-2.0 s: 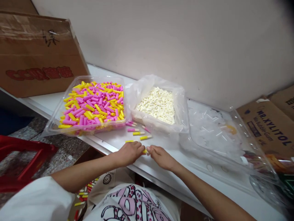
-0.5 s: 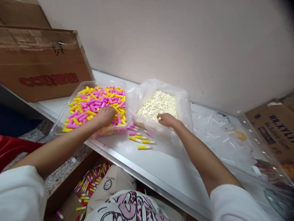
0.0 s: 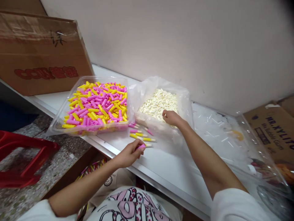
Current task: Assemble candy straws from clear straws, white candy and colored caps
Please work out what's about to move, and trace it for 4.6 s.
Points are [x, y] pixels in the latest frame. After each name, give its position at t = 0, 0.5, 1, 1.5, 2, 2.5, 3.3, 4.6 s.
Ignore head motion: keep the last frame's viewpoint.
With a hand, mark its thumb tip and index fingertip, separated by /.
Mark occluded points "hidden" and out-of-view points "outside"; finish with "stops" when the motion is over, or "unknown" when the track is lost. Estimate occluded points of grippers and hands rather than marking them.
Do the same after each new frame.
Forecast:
pink cap: [142, 147] [145, 143] [147, 150] [147, 153] [143, 150] [131, 137] [112, 119] [130, 134]
white candy piece: hidden [155, 145] [155, 152] [154, 152] [151, 150] [136, 135] [113, 113] [132, 127]
left hand: [146, 147]/[145, 150] [151, 145]/[148, 146] [151, 147]/[147, 152] [153, 155]/[150, 158] [148, 154]/[146, 156] [104, 116]/[106, 115] [125, 117]/[125, 119] [141, 131]/[143, 133]
right hand: [165, 117]/[163, 117] [158, 145]/[156, 146] [158, 155]/[155, 153] [157, 155]/[153, 153] [155, 158]/[148, 149] [214, 139]/[215, 140] [204, 140]/[205, 142] [154, 138]/[152, 137]

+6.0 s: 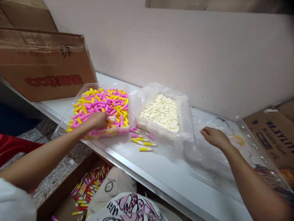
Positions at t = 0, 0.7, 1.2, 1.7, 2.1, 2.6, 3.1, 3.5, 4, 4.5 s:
pink cap: hidden [106, 119] [127, 131] [130, 135] [132, 141] [131, 148] [124, 143] [106, 126] [105, 123] [103, 121]
white candy piece: hidden [107, 113] [129, 125] [132, 129] [135, 135] [133, 143] [125, 136] [108, 122] [105, 118] [102, 115]
yellow cap: hidden [111, 115] [134, 128] [137, 131] [139, 138] [138, 143] [131, 142] [124, 135] [116, 127] [108, 119]
white candy piece: [112, 118] [115, 109] [138, 123] [142, 127] [145, 134] [144, 140] [135, 137] [127, 130] [118, 121] [108, 113]
yellow cap: hidden hidden [140, 129] [143, 133] [146, 140] [144, 148] [139, 148] [131, 139] [121, 128] [112, 118]
white candy piece: hidden hidden hidden [152, 129] [150, 140] [148, 141] [145, 143] [135, 134] [124, 123] [113, 112]
left hand: [106, 123]/[104, 123] [119, 120]/[118, 123] [139, 132]/[139, 137] [142, 135]/[140, 141] [145, 143]/[137, 149] [144, 148]/[140, 154] [137, 145]/[141, 142] [121, 129]/[116, 129] [103, 123]/[101, 123] [119, 120]/[117, 124]
right hand: [203, 132]/[202, 134] [203, 143]/[199, 140] [173, 128]/[172, 128] [155, 128]/[152, 130] [152, 138]/[150, 139] [145, 143]/[145, 149] [146, 140]/[145, 144] [151, 135]/[146, 129] [177, 120]/[176, 124] [161, 122]/[160, 123]

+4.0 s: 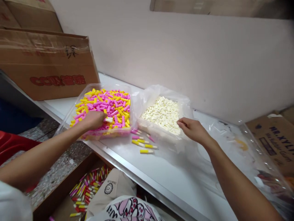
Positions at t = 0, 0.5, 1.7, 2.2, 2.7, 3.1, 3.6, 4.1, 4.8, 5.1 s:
pink cap: [107, 124] [106, 121] [132, 160] hidden hidden hidden [117, 129] [139, 140] [142, 142] [140, 143]
white candy piece: [107, 119] [105, 115] [136, 160] [103, 121] [106, 122] [109, 123] [114, 124] [138, 134] [142, 137] [139, 138]
yellow cap: [118, 128] [111, 119] [137, 153] hidden hidden hidden [121, 127] [143, 136] [146, 139] [144, 140]
white candy piece: [120, 122] [111, 114] [142, 153] hidden hidden hidden [119, 121] [142, 130] [146, 132] [144, 134]
yellow cap: [124, 129] [115, 119] hidden hidden hidden hidden [124, 127] [147, 135] [150, 137] [148, 140]
white candy piece: [126, 124] [116, 113] hidden hidden hidden hidden [123, 121] [147, 130] [151, 132] [149, 134]
yellow cap: hidden hidden hidden hidden hidden hidden [133, 133] [152, 146] [152, 149] [149, 149]
white candy piece: hidden hidden hidden hidden hidden hidden [148, 128] [158, 146] [158, 150] [155, 151]
left hand: [105, 123]/[103, 123] [122, 121]/[119, 125] [141, 158]/[140, 160] [102, 121]/[106, 120] [104, 123]/[102, 121] [100, 124]/[104, 122] [133, 129]/[130, 130] [156, 137]/[148, 141] [158, 139]/[150, 143] [155, 141]/[148, 145]
right hand: [179, 123]/[179, 126] [162, 124]/[162, 125] [146, 142]/[148, 153] [169, 117]/[168, 121] [157, 119]/[156, 119] [157, 120]/[155, 120] [153, 126]/[150, 127] [161, 146]/[158, 146] [175, 150]/[172, 144] [208, 141]/[209, 142]

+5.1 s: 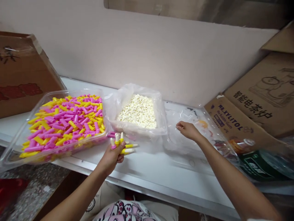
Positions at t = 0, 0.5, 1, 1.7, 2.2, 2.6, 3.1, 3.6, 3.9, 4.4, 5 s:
pink cap: [113, 147] [113, 141] [113, 145] [99, 141] [106, 147] [112, 156] [113, 157] [109, 155] [111, 155] [116, 176] [118, 173]
white candy piece: [112, 142] [111, 136] [113, 140] [91, 140] [103, 144] [112, 152] [112, 152] [108, 150] [111, 150] [120, 185] [121, 178]
yellow cap: [117, 143] [115, 136] [116, 139] [101, 135] [108, 141] [115, 151] [117, 153] [114, 150] [115, 150] [122, 171] [122, 169]
white candy piece: [117, 137] [112, 130] [116, 134] [95, 131] [105, 137] [116, 146] [119, 149] [117, 145] [119, 146] [128, 175] [127, 172]
yellow cap: [122, 141] [118, 133] [119, 136] [105, 130] [110, 138] hidden hidden hidden [119, 150] [124, 164] [124, 164]
white candy piece: [122, 136] [118, 128] [118, 130] [103, 126] [109, 133] hidden hidden hidden [123, 145] [130, 169] [129, 167]
yellow cap: hidden hidden hidden hidden hidden hidden [124, 150] [122, 147] [125, 149] [129, 157] [126, 160]
yellow cap: [124, 150] [124, 143] [124, 147] [124, 149] [127, 145] hidden hidden hidden hidden hidden hidden
white candy piece: [130, 150] [130, 142] [130, 147] [129, 153] hidden hidden hidden hidden hidden hidden hidden
clear straw: hidden [150, 132] [135, 146] [130, 154] [133, 144] hidden hidden hidden hidden hidden hidden
clear straw: hidden hidden hidden hidden hidden hidden hidden [181, 120] [137, 149] [134, 155] [132, 160]
left hand: [128, 141]/[124, 146] [124, 132]/[119, 140] [124, 135]/[123, 139] [109, 125]/[112, 131] [115, 138]/[115, 144] [122, 148]/[120, 154] [125, 151]/[122, 158] [123, 150]/[121, 156] [127, 154]/[125, 157] [123, 165]/[127, 161] [119, 164]/[124, 160]
right hand: [178, 127]/[178, 128] [154, 133]/[154, 129] [138, 151]/[135, 146] [131, 154]/[134, 159] [131, 143]/[133, 147] [179, 130]/[180, 126] [178, 132]/[177, 132] [177, 121]/[177, 120] [137, 150]/[139, 144] [131, 149]/[134, 156] [129, 156]/[135, 162]

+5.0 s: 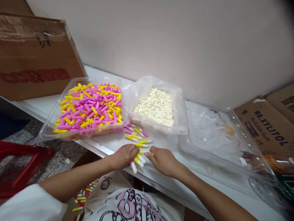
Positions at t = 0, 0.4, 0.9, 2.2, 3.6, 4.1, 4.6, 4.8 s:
pink cap: [132, 163] [127, 141] [124, 143] [134, 169] [133, 163] [131, 172] [135, 171] [139, 145]
white candy piece: [134, 168] [131, 143] [124, 139] [138, 178] [137, 168] [136, 180] [138, 179] [142, 149]
yellow cap: [136, 160] hidden hidden [141, 164] [139, 159] [139, 168] [141, 168] [142, 142]
white candy piece: [140, 164] hidden hidden [146, 170] [145, 162] [146, 173] [146, 173] [146, 144]
yellow cap: [138, 156] hidden hidden [145, 154] [145, 156] [144, 160] [146, 160] hidden
white candy piece: [142, 160] hidden hidden hidden [151, 156] [151, 160] hidden hidden
clear straw: hidden hidden [203, 124] [150, 154] [153, 156] [152, 160] [150, 160] hidden
left hand: [133, 155]/[138, 152] [125, 143]/[131, 131] [133, 139]/[130, 144] [140, 157]/[141, 157] [135, 165]/[143, 163] [136, 169]/[139, 167] [142, 166]/[140, 164] [138, 144]/[141, 140]
right hand: [146, 150]/[150, 157] [194, 134]/[193, 134] [197, 123]/[198, 123] [149, 152]/[149, 162] [151, 159]/[149, 160] [150, 166]/[151, 164] [148, 157]/[152, 169] [185, 125]/[182, 128]

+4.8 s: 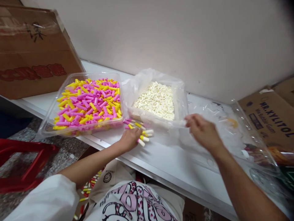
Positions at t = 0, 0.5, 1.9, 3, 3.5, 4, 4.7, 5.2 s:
pink cap: [139, 141] [128, 132] [136, 152] [130, 134] [134, 140] [142, 146] [141, 152] [142, 160]
white candy piece: [142, 144] [130, 127] [142, 156] [134, 131] [142, 136] [149, 144] hidden hidden
yellow cap: [142, 138] hidden [145, 146] hidden hidden hidden hidden hidden
white candy piece: [146, 139] hidden [152, 145] hidden hidden hidden hidden hidden
clear straw: hidden hidden hidden hidden [189, 123] [156, 143] [148, 152] [146, 161]
left hand: [138, 140]/[141, 136] [138, 131]/[134, 132] [139, 151]/[142, 153] [133, 135]/[134, 133] [142, 141]/[137, 146] [147, 147]/[148, 155] [142, 156]/[139, 157] [143, 165]/[136, 167]
right hand: [186, 119]/[183, 123] [198, 135]/[196, 136] [150, 149]/[152, 150] [193, 133]/[191, 133] [194, 122]/[194, 123] [164, 143]/[158, 140] [146, 152]/[151, 161] [143, 162]/[147, 164]

